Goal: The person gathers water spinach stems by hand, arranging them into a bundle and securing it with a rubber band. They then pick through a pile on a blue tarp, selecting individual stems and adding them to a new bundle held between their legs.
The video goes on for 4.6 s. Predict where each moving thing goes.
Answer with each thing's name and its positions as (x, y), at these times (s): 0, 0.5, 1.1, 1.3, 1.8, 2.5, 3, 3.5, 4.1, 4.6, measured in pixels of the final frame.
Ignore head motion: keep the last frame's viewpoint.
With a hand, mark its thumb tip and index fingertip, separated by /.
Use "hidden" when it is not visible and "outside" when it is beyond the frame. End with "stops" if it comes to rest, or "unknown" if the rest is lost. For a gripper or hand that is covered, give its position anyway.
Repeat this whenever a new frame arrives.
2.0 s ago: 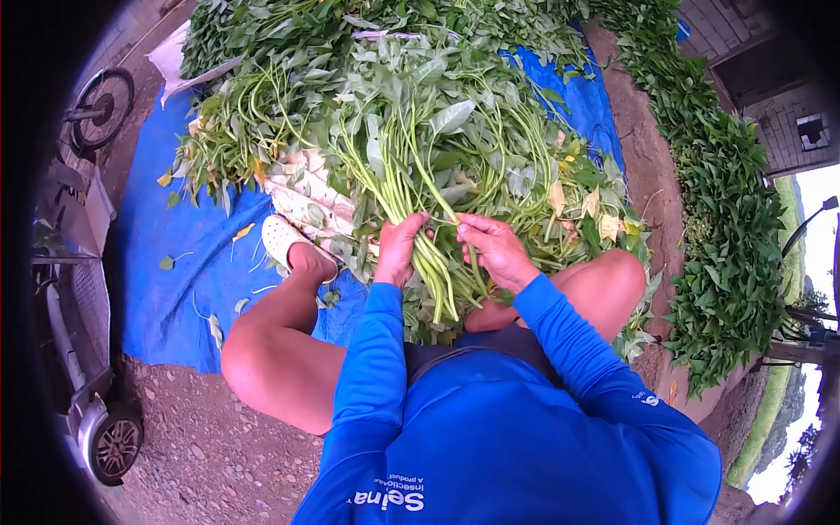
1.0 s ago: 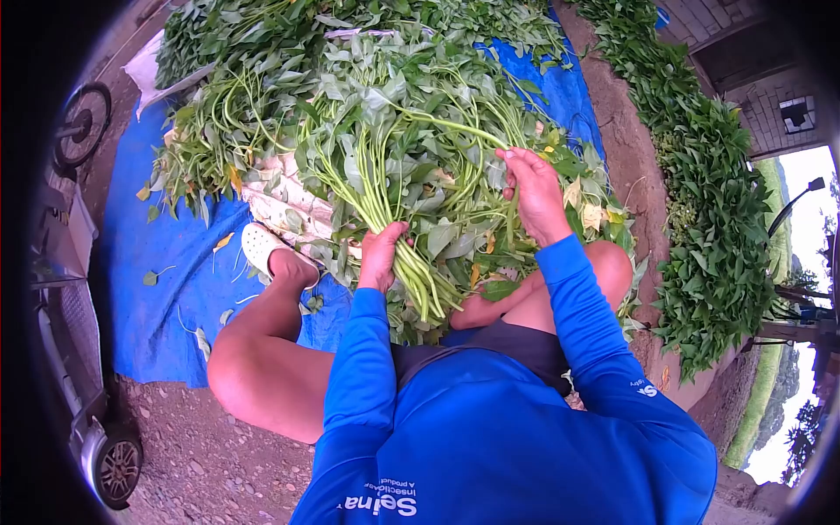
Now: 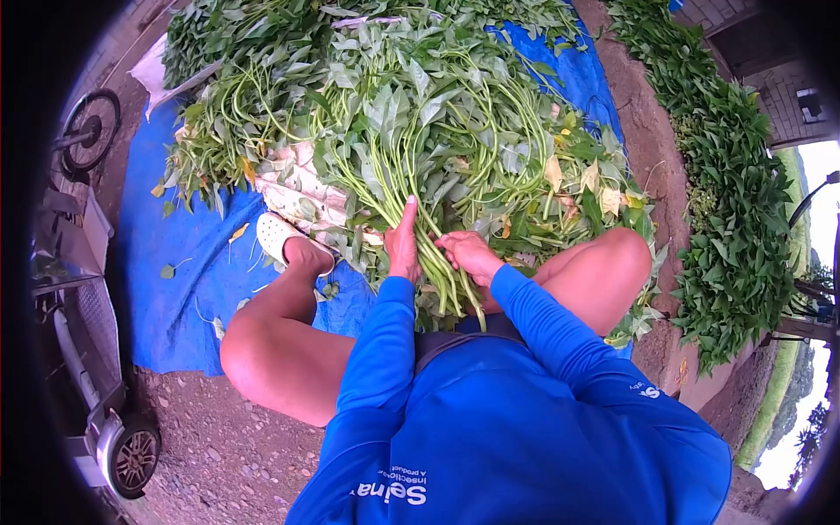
bundle of water spinach: (394, 197) (403, 186) (329, 171) (323, 173) (288, 169) (359, 170) (375, 170) (383, 187) (357, 167) (383, 167)
water spinach stem: hidden hidden hidden hidden hidden (496, 86) (481, 14) (398, 186) hidden hidden
water spinach stem: hidden hidden hidden hidden hidden hidden hidden hidden (488, 100) (509, 55)
left hand: (419, 206)/(420, 214) (426, 213)/(423, 209) (360, 181)/(363, 185) (355, 185)/(356, 189) (323, 183)/(326, 189) (388, 188)/(388, 193) (408, 190)/(406, 188) (416, 203)/(412, 200) (388, 193)/(384, 194) (416, 194)/(414, 195)
right hand: (440, 237)/(435, 248) (429, 118)/(425, 128) (435, 269)/(440, 261) (449, 259)/(449, 251) (463, 295)/(462, 290) (506, 109)/(506, 108) (502, 61)/(501, 51) (421, 224)/(417, 221) (486, 126)/(492, 128) (533, 74)/(522, 69)

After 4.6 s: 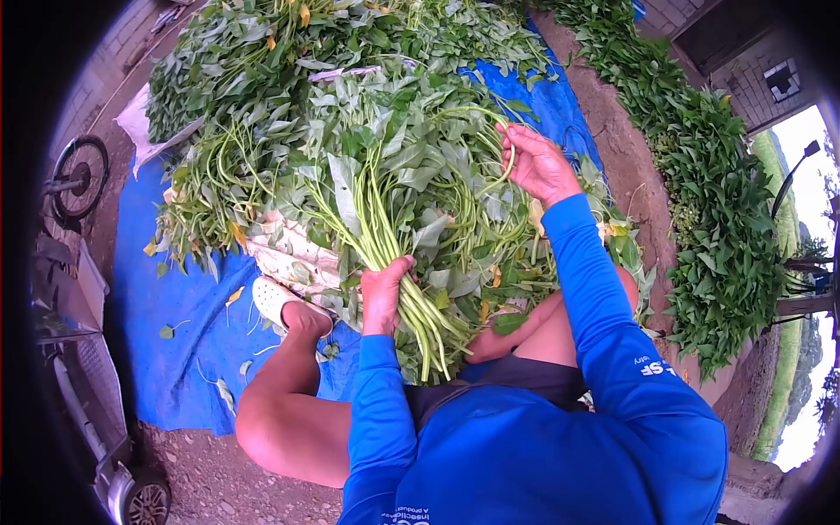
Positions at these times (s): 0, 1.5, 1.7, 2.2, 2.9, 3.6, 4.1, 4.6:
bundle of water spinach: (373, 236) (349, 244) (352, 239) (342, 238) (313, 249) (327, 244) (341, 236) (343, 233)
handful of water spinach stems: hidden (459, 189) (458, 191) (501, 127) (430, 184) hidden hidden hidden
water spinach stem: hidden hidden hidden hidden hidden (543, 129) (585, 97) (529, 84)
left hand: (407, 261)/(405, 261) (380, 267)/(374, 265) (386, 263)/(381, 263) (377, 264)/(370, 262) (349, 268)/(348, 268) (362, 264)/(358, 263) (377, 267)/(367, 258) (380, 266)/(367, 255)
right hand: (511, 131)/(500, 125) (449, 217)/(476, 211) (441, 221)/(472, 213) (496, 158)/(518, 141) (464, 223)/(465, 221) (597, 135)/(596, 123) (654, 136)/(646, 138) (569, 152)/(569, 142)

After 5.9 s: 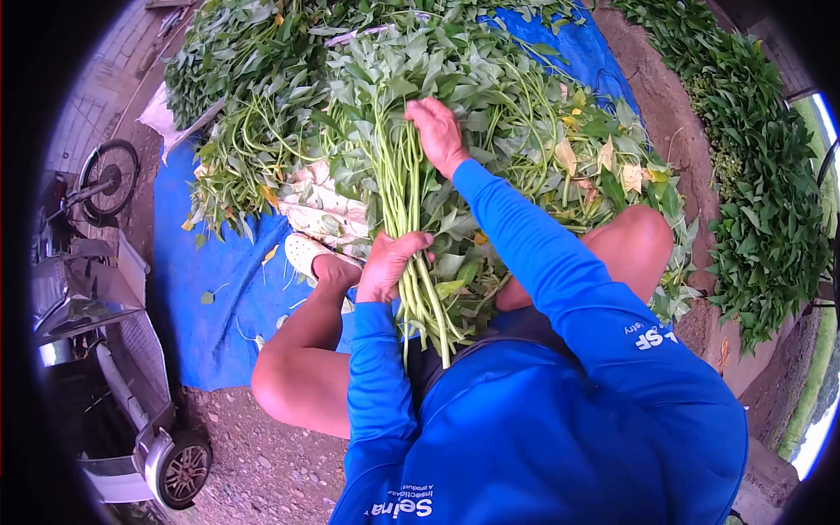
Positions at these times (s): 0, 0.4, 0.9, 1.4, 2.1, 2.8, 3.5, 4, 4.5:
bundle of water spinach: (399, 203) (332, 202) (335, 196) (340, 196) (379, 201) (356, 185) (342, 170) (292, 194) (306, 195)
water spinach stem: hidden (490, 142) (496, 159) (570, 62) (400, 188) hidden hidden hidden hidden
water spinach stem: hidden hidden hidden hidden hidden hidden hidden (461, 160) (519, 118)
left hand: (427, 236)/(423, 232) (370, 224)/(369, 225) (373, 223)/(371, 222) (379, 220)/(378, 219) (413, 208)/(413, 206) (381, 215)/(387, 212) (366, 197)/(370, 191) (320, 205)/(322, 209) (336, 202)/(341, 207)
right hand: (409, 104)/(406, 113) (484, 154)/(486, 163) (481, 190)/(490, 195) (648, 103)/(640, 98) (445, 223)/(447, 212) (517, 227)/(510, 217) (473, 307)/(468, 294) (458, 201)/(466, 202) (550, 127)/(552, 113)

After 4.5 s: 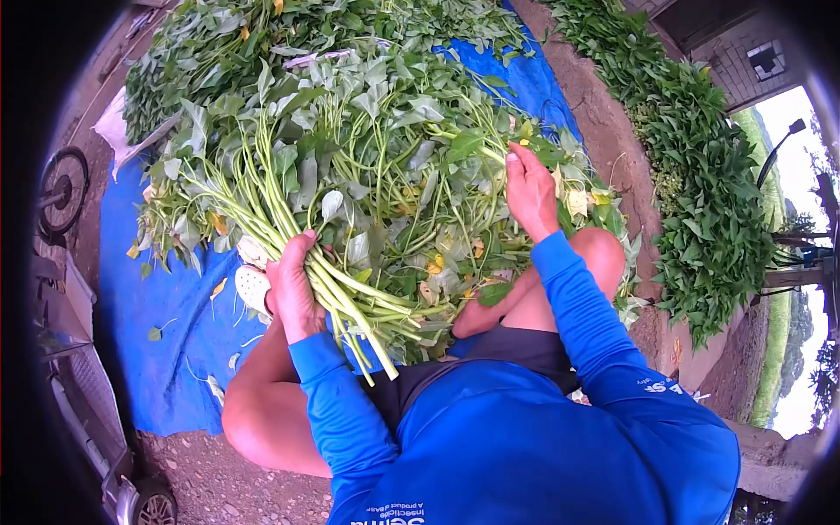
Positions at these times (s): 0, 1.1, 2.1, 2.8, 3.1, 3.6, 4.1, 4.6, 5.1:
bundle of water spinach: (273, 223) (342, 218) (345, 227) (369, 230) (381, 229) (385, 237) (379, 242) (287, 227) (318, 224)
water spinach stem: (483, 150) (382, 193) (382, 274) hidden hidden hidden hidden hidden hidden
water spinach stem: hidden hidden hidden hidden hidden hidden hidden (493, 167) (476, 145)
left hand: (305, 232)/(308, 237) (379, 233)/(379, 232) (379, 246)/(370, 237) (394, 273)/(376, 244) (404, 273)/(385, 237) (401, 277)/(381, 236) (394, 288)/(387, 254) (326, 244)/(325, 245) (354, 241)/(348, 237)
right hand: (513, 159)/(513, 145) (451, 249)/(447, 236) (465, 357)/(468, 350) (405, 208)/(383, 194) (407, 196)/(393, 188) (438, 195)/(434, 183) (459, 119)/(458, 121) (405, 230)/(399, 225) (496, 192)/(498, 192)

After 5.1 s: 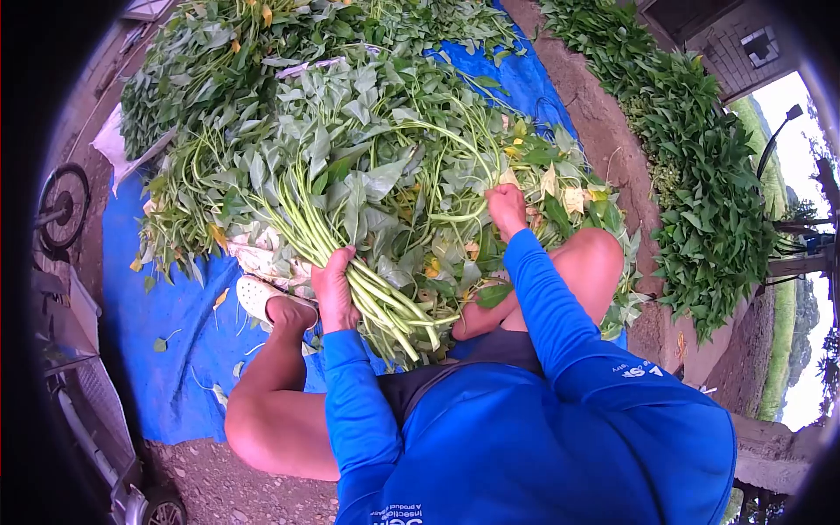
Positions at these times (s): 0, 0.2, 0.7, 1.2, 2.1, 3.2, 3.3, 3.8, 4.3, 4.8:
bundle of water spinach: (312, 234) (322, 236) (325, 240) (338, 252) (345, 255) stops
water spinach stem: (467, 147) (468, 131) (424, 76) (372, 246) (374, 235) (381, 224) (382, 236) (387, 241) (384, 217) (371, 248)
left hand: (349, 249)/(342, 245) (356, 253)/(350, 248) (363, 255)/(357, 249) (375, 258)/(380, 260) (380, 259)/(382, 260) (383, 261)/(383, 260) (384, 260)/(385, 259) (386, 263)/(382, 260) (387, 265)/(383, 261) (393, 269)/(384, 261)
right hand: (489, 193)/(491, 193) (492, 163)/(482, 160) (464, 113)/(457, 90) (418, 260)/(416, 263) (419, 239)/(422, 220) (423, 232)/(422, 248) (419, 262)/(421, 278) (404, 266)/(411, 254) (396, 235)/(400, 235) (390, 256)/(386, 261)

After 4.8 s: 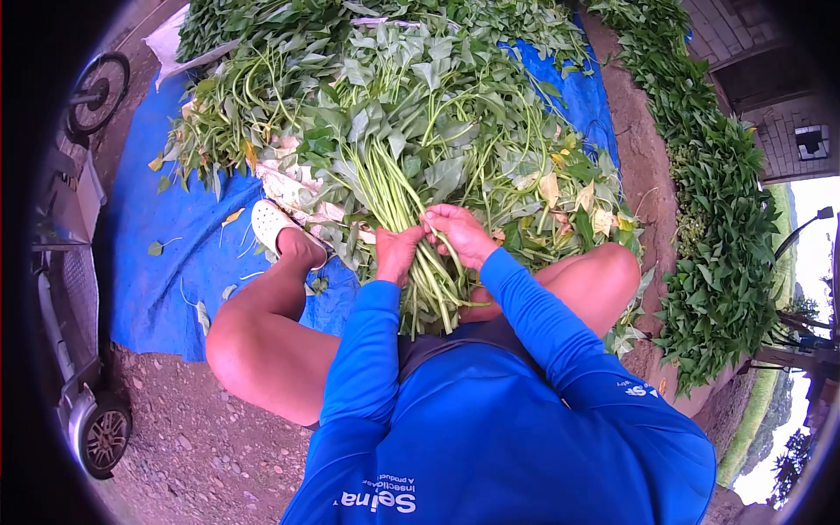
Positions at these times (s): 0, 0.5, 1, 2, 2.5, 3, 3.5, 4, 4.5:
bundle of water spinach: (387, 199) (380, 194) (300, 170) (326, 169) (356, 165) (370, 192) (358, 175) (322, 164) (315, 154)
water spinach stem: hidden hidden (486, 189) (479, 125) (492, 61) (400, 198) (377, 171) (334, 152) (335, 137)
left hand: (425, 229)/(417, 219) (410, 220)/(403, 217) (344, 191)/(329, 182) (366, 196)/(357, 191) (396, 193)/(384, 186) (400, 212)/(399, 210) (386, 202)/(386, 206) (351, 172)/(354, 177) (352, 172)/(348, 172)
right hand: (427, 215)/(421, 219) (425, 245)/(423, 247) (492, 194)/(497, 181) (489, 156)/(481, 152) (513, 130)/(515, 115) (418, 241)/(417, 232) (426, 255)/(425, 246) (470, 276)/(470, 268) (455, 199)/(456, 199)

